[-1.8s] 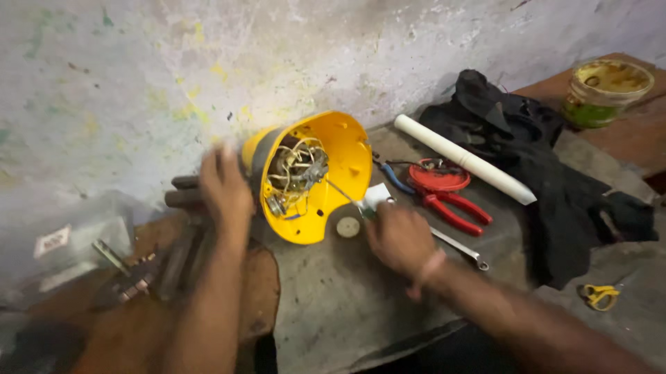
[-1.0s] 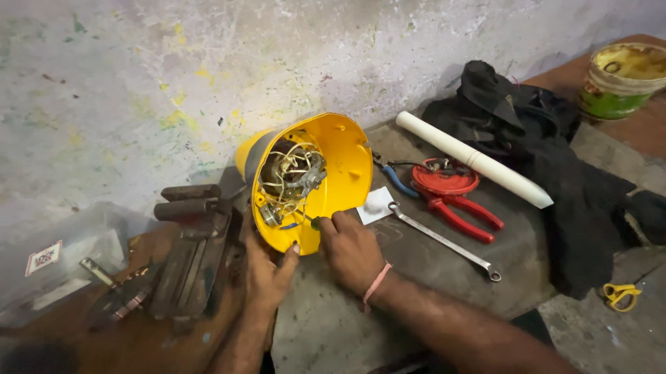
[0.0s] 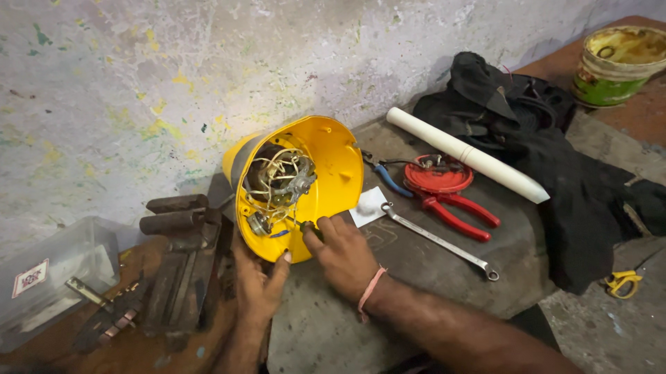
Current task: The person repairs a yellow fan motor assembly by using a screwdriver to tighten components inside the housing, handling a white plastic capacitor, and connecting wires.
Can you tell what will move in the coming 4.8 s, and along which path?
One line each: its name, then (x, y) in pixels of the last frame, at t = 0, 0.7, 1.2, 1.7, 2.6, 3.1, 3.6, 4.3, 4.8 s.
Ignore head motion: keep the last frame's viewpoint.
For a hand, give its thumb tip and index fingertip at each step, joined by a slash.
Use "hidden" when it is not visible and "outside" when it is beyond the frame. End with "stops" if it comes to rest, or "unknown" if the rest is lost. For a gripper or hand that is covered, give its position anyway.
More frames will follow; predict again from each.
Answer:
green-handled screwdriver: (304, 225) (298, 224) (297, 225) (371, 241) (315, 165) (313, 165) (310, 157) (306, 156) (296, 156)
left hand: (287, 256)/(247, 219) (288, 255)/(245, 219) (288, 255)/(246, 220) (213, 226)/(193, 206) (264, 131)/(276, 133) stops
right hand: (319, 252)/(309, 229) (307, 238)/(317, 232) (299, 239)/(312, 237) (385, 259)/(395, 253) (321, 175)/(328, 167) (319, 177)/(324, 170) (316, 162)/(321, 155) (322, 160)/(328, 157) (307, 163)/(323, 151)

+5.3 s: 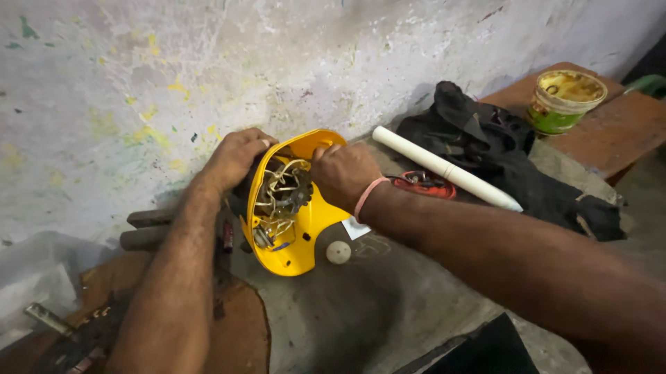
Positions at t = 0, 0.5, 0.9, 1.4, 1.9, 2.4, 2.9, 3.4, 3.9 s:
yellow motor housing with wiring: (288, 201) (291, 207) (290, 207) (287, 201) (296, 200) (296, 199) (297, 199) (296, 199) (301, 191)
green-handled screwdriver: (309, 168) (309, 176) (311, 172) (310, 174) (333, 236) (295, 210) (289, 209) (280, 211) hidden
left hand: (266, 143)/(276, 149) (270, 147)/(278, 151) (268, 146)/(275, 152) (257, 146)/(267, 146) (253, 146)/(261, 144) (251, 148)/(260, 146) (252, 148)/(261, 146) (254, 148)/(261, 145) (256, 142)/(262, 145)
right hand: (326, 169)/(332, 164) (326, 178)/(333, 177) (321, 177)/(333, 179) (308, 176)/(336, 184) (358, 266)/(355, 244) (308, 237)/(304, 224) (304, 238)/(297, 221) (298, 238)/(291, 220) (293, 205)/(305, 201)

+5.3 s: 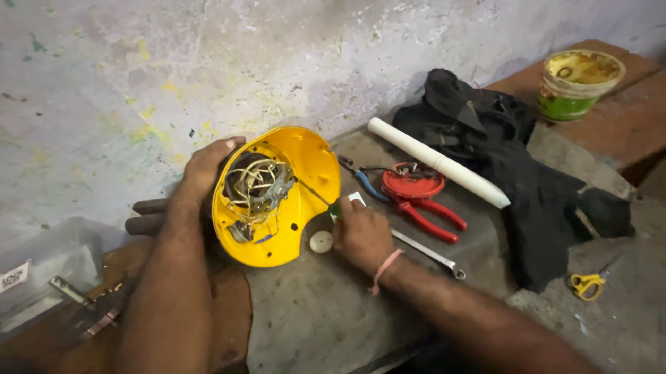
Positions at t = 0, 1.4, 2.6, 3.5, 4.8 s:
yellow motor housing with wiring: (275, 195) (271, 196) (277, 191) (277, 188) (266, 150)
green-handled screwdriver: (326, 203) (317, 185) (308, 188) (326, 209) (369, 200)
left hand: (230, 143)/(242, 140) (227, 141)/(239, 136) (249, 132)/(258, 136) (205, 120)/(205, 126) (199, 154)/(213, 158)
right hand: (337, 223)/(341, 208) (331, 208)/(327, 195) (316, 197)/(327, 190) (330, 226)/(346, 224) (371, 220)/(372, 224)

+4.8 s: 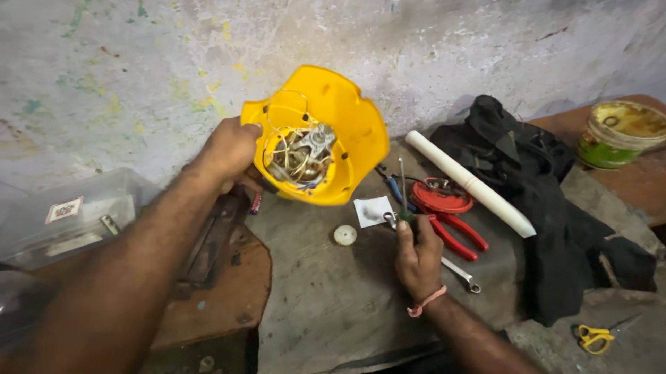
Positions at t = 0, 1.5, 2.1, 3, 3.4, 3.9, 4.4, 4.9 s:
yellow motor housing with wiring: (314, 137) (294, 145) (294, 145) (308, 187) (302, 189) (311, 183) (315, 182) (310, 180)
green-handled screwdriver: (405, 203) hidden hidden (386, 239) stops
left hand: (259, 127)/(267, 134) (285, 206)/(249, 164) (283, 202)/(255, 166) (290, 243)/(297, 214) (322, 241)/(324, 234) (331, 254)/(322, 228) (328, 231)/(325, 224) (351, 219)/(340, 205)
right hand: (403, 222)/(403, 226) (338, 179)/(332, 190) (325, 195)/(338, 178) (371, 213)/(358, 177) (364, 169)/(345, 141) (359, 156)/(357, 134) (375, 202)/(378, 191) (374, 190)/(378, 189)

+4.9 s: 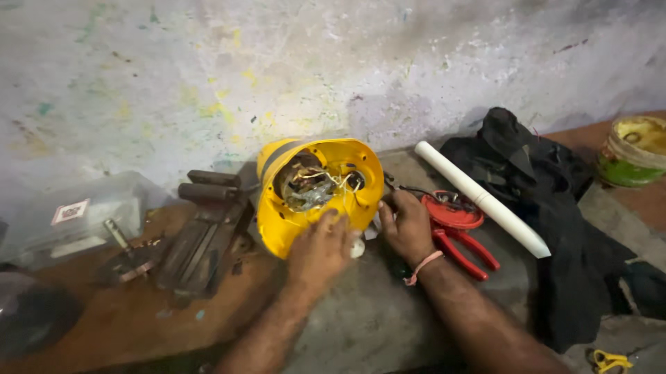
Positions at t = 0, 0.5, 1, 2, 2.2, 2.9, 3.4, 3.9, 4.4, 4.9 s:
left hand: (358, 235)/(348, 220) (341, 190)/(338, 168) (339, 168)/(334, 159) (358, 231)/(345, 206) (365, 225)/(339, 195) (367, 218)/(336, 196) (363, 230)/(335, 187) (366, 238)/(336, 224) (342, 233)/(327, 221) (337, 231)/(338, 221)
right hand: (381, 206)/(386, 205) (382, 204)/(387, 202) (380, 208)/(384, 204) (377, 211)/(381, 208) (378, 211)/(381, 208) (375, 215)/(378, 207) (377, 214)/(378, 208) (376, 215)/(375, 203) (359, 237)/(359, 215) (362, 234)/(359, 222)

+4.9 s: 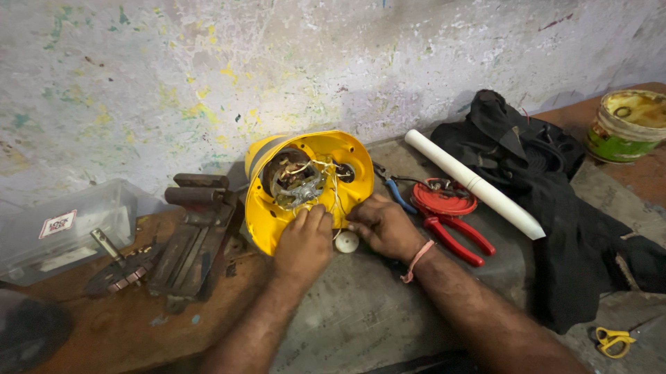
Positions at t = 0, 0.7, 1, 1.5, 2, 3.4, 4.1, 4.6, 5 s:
left hand: (328, 229)/(328, 218) (348, 226)/(322, 212) (344, 222)/(323, 195) (338, 217)/(330, 202) (342, 220)/(332, 216) (330, 158)/(326, 160) (297, 161)/(292, 172) (291, 195)/(285, 183) (244, 157)/(249, 160)
right hand: (353, 231)/(350, 218) (355, 227)/(355, 207) (357, 226)/(356, 208) (356, 232)/(349, 216) (358, 223)/(354, 215) (371, 223)/(353, 209) (366, 220)/(364, 207) (366, 220)/(365, 211) (366, 223)/(364, 214)

